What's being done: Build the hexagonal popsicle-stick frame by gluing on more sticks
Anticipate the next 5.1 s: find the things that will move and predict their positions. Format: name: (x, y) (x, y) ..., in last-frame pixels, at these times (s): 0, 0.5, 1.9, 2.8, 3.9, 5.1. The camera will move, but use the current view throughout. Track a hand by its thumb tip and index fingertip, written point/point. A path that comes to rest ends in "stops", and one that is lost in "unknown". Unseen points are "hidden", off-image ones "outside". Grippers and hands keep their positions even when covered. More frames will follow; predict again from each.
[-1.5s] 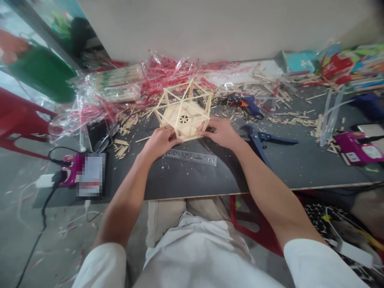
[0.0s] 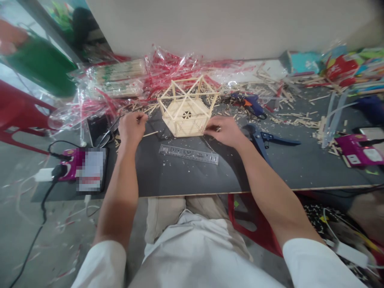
thin wooden stick: hidden hidden (199, 133) (186, 136) (189, 132) (189, 131)
left hand: (147, 117)/(147, 120) (153, 118)/(154, 115) (190, 136)/(188, 136) (174, 141)/(169, 138) (177, 133)/(176, 133) (176, 132)/(175, 134)
right hand: (203, 132)/(205, 133) (199, 132)/(204, 133) (208, 129)/(211, 127) (201, 135)/(201, 138) (199, 133)/(205, 132) (197, 132)/(204, 132)

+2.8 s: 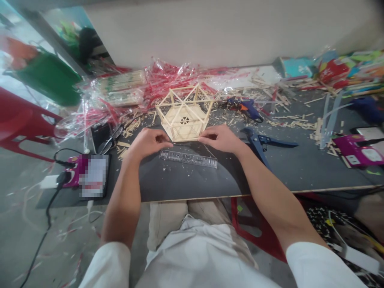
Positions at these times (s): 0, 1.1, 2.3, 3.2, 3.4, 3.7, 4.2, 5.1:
left hand: (174, 146)/(168, 143) (177, 139)/(176, 138) stops

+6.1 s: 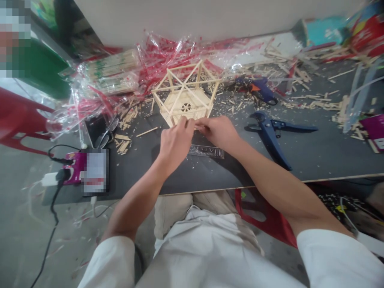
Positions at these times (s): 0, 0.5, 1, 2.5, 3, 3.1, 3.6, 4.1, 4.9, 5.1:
left hand: (188, 129)/(188, 129) (184, 131)/(188, 127) (187, 131)/(192, 127) (186, 134)/(192, 128) (193, 136)/(198, 137) (192, 137)/(197, 138) (192, 130)/(193, 131) (207, 139)/(211, 137) (189, 131)/(192, 124) (187, 131)/(192, 124)

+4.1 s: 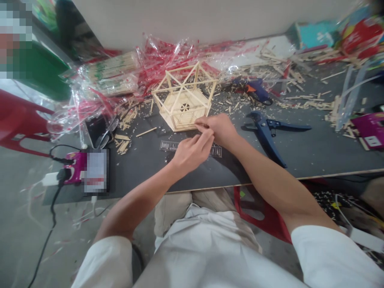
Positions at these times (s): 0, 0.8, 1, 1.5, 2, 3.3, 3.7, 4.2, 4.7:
left hand: (205, 138)/(209, 136) (188, 130)/(191, 123) (185, 130)/(191, 123) (184, 131)/(192, 122) (187, 131)/(192, 123) (188, 131)/(193, 124) (189, 129)/(193, 124) (171, 127)/(165, 129) (177, 129)/(174, 128)

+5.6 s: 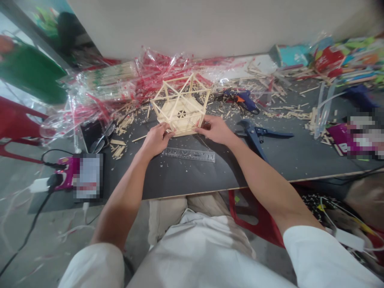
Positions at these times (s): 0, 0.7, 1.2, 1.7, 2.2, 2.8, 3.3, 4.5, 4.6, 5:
thin wooden stick: (184, 131) (192, 128) (191, 134) (195, 144) (195, 146) (192, 147) (192, 148) (194, 148) stops
blue cutting pliers: (256, 134) (256, 134) (256, 134) (253, 137) (212, 152) (209, 153) stops
left hand: (173, 132)/(173, 132) (182, 135)/(185, 132) (185, 138)/(188, 139) (198, 145)/(199, 151) (201, 147)/(201, 155) (196, 148)/(199, 155) (195, 148)/(198, 157) (199, 146)/(195, 158) stops

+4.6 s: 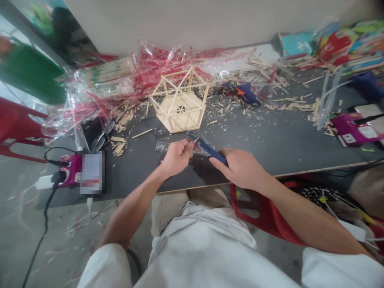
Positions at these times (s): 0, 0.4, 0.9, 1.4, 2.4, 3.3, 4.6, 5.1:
thin wooden stick: (194, 142) (196, 143) (197, 146) (189, 139) (193, 130) (186, 128) stops
blue cutting pliers: (207, 148) (208, 148) (212, 150) (224, 145) (266, 130) stops
left hand: (198, 140)/(195, 153) (198, 142)/(196, 154) (198, 145)/(198, 156) (191, 138)/(193, 148) (188, 136)/(190, 135) (173, 132)/(173, 129) stops
right hand: (211, 158)/(221, 164) (212, 158)/(223, 165) (216, 160)/(227, 167) (230, 155)/(240, 162) (192, 131)/(197, 133) (197, 123)/(196, 124) (194, 126)/(197, 126) (194, 127)/(198, 127)

